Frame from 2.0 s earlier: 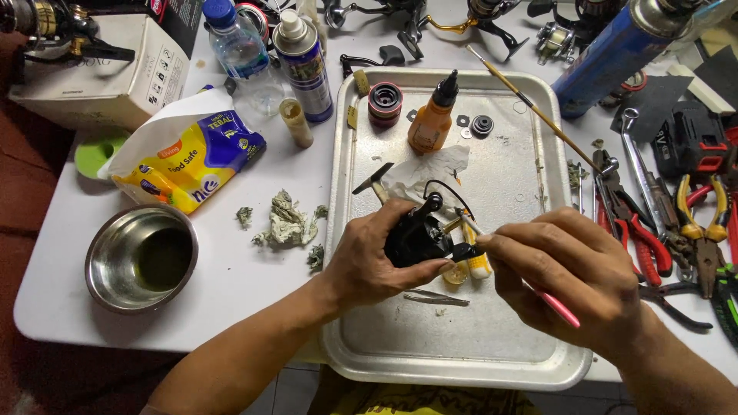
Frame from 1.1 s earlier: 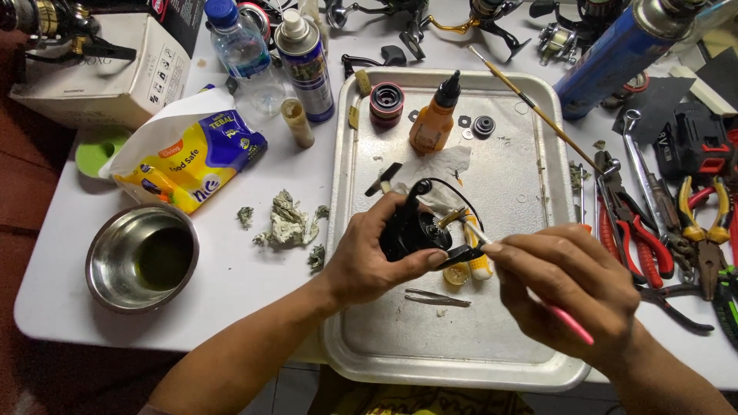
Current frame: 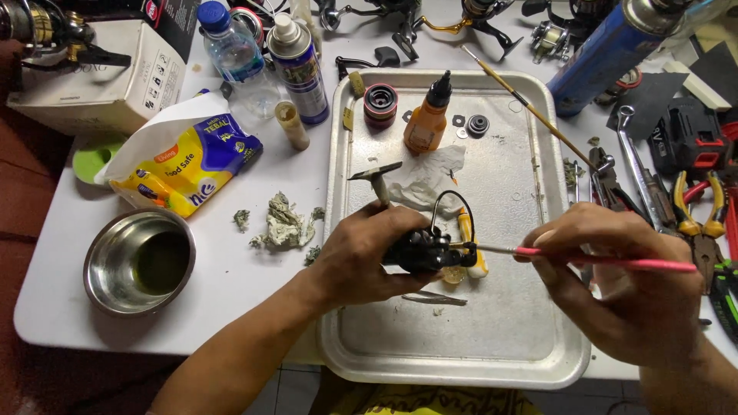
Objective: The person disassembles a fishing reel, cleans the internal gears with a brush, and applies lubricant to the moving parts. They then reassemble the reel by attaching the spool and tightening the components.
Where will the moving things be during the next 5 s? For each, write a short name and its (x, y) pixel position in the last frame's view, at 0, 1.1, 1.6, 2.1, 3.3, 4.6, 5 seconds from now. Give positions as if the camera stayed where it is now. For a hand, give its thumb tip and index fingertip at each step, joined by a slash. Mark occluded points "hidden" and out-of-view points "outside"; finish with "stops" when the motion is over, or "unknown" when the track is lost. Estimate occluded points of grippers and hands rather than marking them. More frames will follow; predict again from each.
black fishing reel body: (417, 249) (435, 264) (431, 257) (385, 193) (412, 218) (422, 238) (421, 239)
pink-handled brush: (574, 258) (543, 255) (584, 251) (519, 241) (480, 330) stops
left hand: (437, 274)/(427, 224) (424, 261)/(443, 249) (425, 253)/(429, 239) (407, 217)/(382, 175) (430, 247)/(412, 195) (438, 267)/(431, 216) (439, 268)/(433, 218)
right hand: (538, 261)/(546, 243) (511, 270)/(501, 274) (568, 262)/(542, 252) (521, 259)/(500, 239) (526, 204)/(532, 187) (466, 234)/(468, 221) (462, 251)/(456, 221)

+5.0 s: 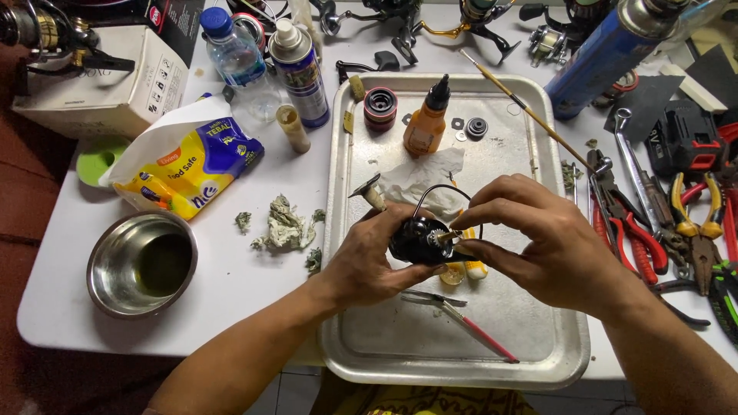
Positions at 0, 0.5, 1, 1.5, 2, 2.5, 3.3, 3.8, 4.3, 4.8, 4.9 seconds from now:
black fishing reel body: (420, 240) (421, 247) (422, 248) (424, 245) (407, 214) (417, 232) (405, 213) (400, 209) (409, 217) stops
pink-handled brush: (475, 330) (475, 330) (475, 330) (475, 330) (473, 328) (545, 325) (426, 353) (505, 256) (495, 267) stops
left hand: (437, 268)/(432, 218) (439, 276)/(433, 224) (442, 278)/(436, 225) (439, 273)/(434, 221) (428, 242)/(406, 193) (433, 263)/(421, 205) (427, 236)/(405, 195) (422, 232)/(400, 190) (428, 242)/(408, 196) stops
right hand: (460, 251)/(454, 221) (450, 263)/(443, 230) (449, 259)/(450, 238) (455, 260)/(449, 220) (469, 344)/(486, 333) (554, 332)/(522, 308) (430, 359)/(446, 348) (488, 276)/(491, 264) (478, 282)/(480, 272) (485, 283)/(484, 273) (481, 288)/(481, 275)

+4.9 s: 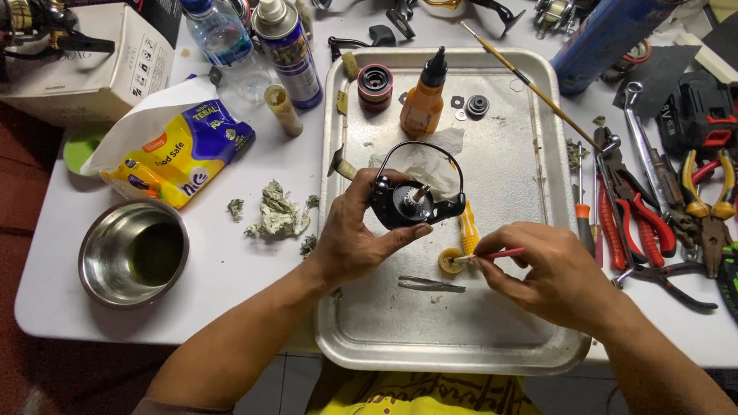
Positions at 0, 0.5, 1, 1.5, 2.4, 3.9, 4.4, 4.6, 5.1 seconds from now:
black fishing reel body: (407, 203) (415, 217) (416, 229) (419, 237) (413, 226) (381, 187) (383, 187) (381, 187) (296, 145)
pink-handled brush: (496, 255) (550, 249) (528, 227) (499, 249) (565, 272) (502, 257) (499, 269) stops
left hand: (425, 232)/(406, 181) (431, 248)/(420, 192) (432, 260)/(424, 205) (438, 261)/(430, 207) (428, 254)/(420, 202) (401, 216)/(375, 167) (402, 216)/(377, 167) (401, 214)/(375, 164) (312, 163)/(284, 114)
right hand: (479, 273)/(479, 259) (516, 249)/(522, 239) (495, 229)/(499, 218) (474, 252)/(468, 243) (535, 265)/(520, 249) (504, 269)/(493, 251) (495, 281)/(485, 250) (490, 280)/(484, 251) (524, 220)/(530, 192)

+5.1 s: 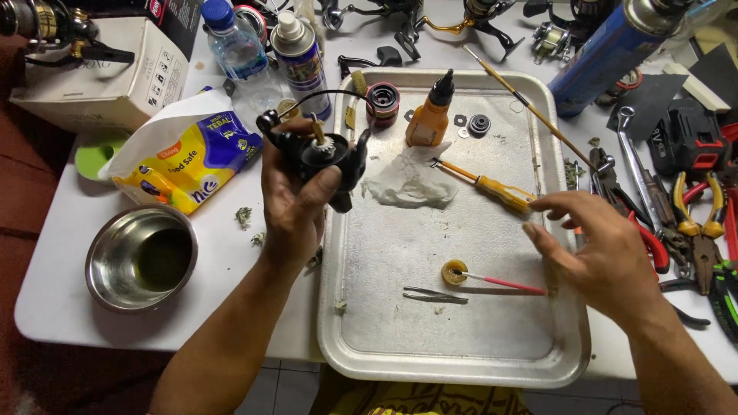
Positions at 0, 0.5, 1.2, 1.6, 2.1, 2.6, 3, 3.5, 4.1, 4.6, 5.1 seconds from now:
black fishing reel body: (318, 158) (319, 178) (349, 188) (372, 126) (312, 140) (321, 158) (334, 154) (362, 168) (381, 211) (392, 214) (403, 227)
red spool with yellow line: (383, 104) (383, 104) (383, 104) (383, 104) (383, 104) (380, 98) (382, 66) (476, 154) (477, 202) (482, 210) (478, 216)
left hand: (333, 175)/(308, 128) (285, 143)/(309, 132) (312, 166)/(293, 135) (326, 186)/(289, 155) (286, 148)/(304, 121) (284, 139)/(320, 138) (299, 142)/(320, 128) (374, 189)/(354, 156) (405, 241)/(378, 192) (406, 237)/(393, 195) (383, 217)/(401, 193)
right hand: (529, 236)/(534, 209) (400, 119)/(398, 90) (355, 225)/(346, 123) (371, 169)/(404, 66) outside (389, 102)/(373, 74) (392, 68)/(378, 39) (514, 164)/(481, 113) (505, 207)/(466, 170) (517, 211)/(475, 177) (518, 221)/(474, 182)

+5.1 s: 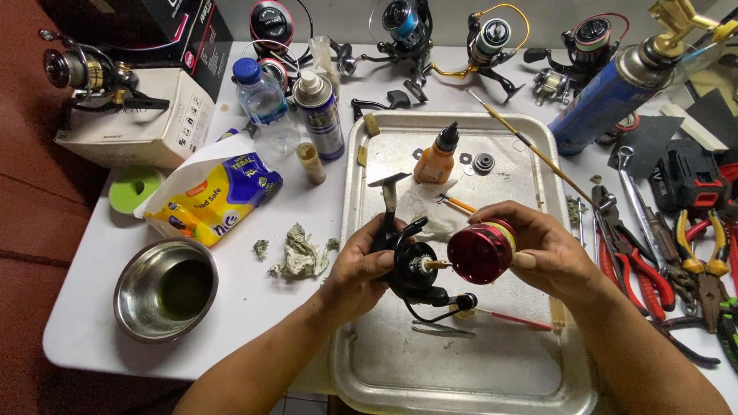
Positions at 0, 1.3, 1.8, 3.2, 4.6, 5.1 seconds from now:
black fishing reel body: (409, 264) (410, 246) (413, 254) (350, 232) (359, 234) (373, 245)
red spool with yellow line: (481, 251) (462, 247) (459, 261) (361, 222) (379, 236) (393, 254)
orange oil bottle with black nozzle: (436, 159) (436, 159) (436, 159) (437, 157) (390, 119) (390, 119)
small black square washer: (419, 153) (419, 153) (419, 153) (419, 153) (420, 160) (428, 166)
left hand: (391, 255)/(408, 231) (427, 269)/(409, 231) (434, 273)/(423, 234) (314, 236)/(351, 191) (341, 249)/(368, 192) (353, 263)/(384, 208)
right hand: (518, 260)/(477, 220) (483, 268)/(474, 216) (474, 268)/(469, 253) (431, 175)/(444, 151) (421, 160)/(421, 150) (433, 170)/(431, 155)

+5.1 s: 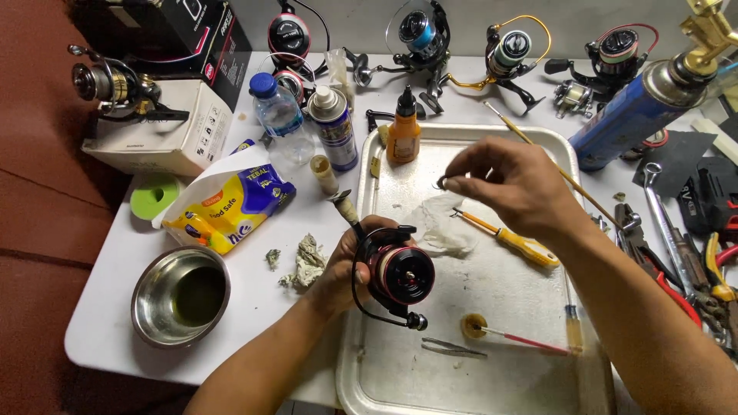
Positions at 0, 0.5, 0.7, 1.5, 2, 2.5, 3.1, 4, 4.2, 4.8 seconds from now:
black fishing reel body: (384, 263) (392, 266) (391, 267) (393, 276) (406, 278) (406, 280) (396, 259) (400, 251) (395, 244) (373, 215)
red spool with yellow line: (404, 273) (415, 279) (413, 280) (415, 293) (433, 297) (436, 303) (427, 272) (430, 256) (415, 245) (388, 216)
small black square washer: (443, 183) (432, 277) (432, 281) (429, 303) hidden hidden hidden hidden hidden hidden
left hand: (363, 281)/(396, 224) (381, 280)/(408, 235) (382, 278)/(408, 235) (384, 290)/(415, 246) (399, 296)/(425, 249) (398, 301)/(425, 253) (385, 283)/(402, 217) (406, 269)/(412, 224) (390, 261)/(403, 214) (364, 221)/(383, 192)
right hand: (447, 188)/(446, 171) (437, 275)/(436, 273) (434, 284)/(431, 273) (437, 312)/(426, 296) (469, 318)/(457, 292) (464, 308)/(458, 308) (415, 338)/(432, 238) (439, 284)/(432, 232) (462, 260)/(457, 196) (442, 186)/(443, 174)

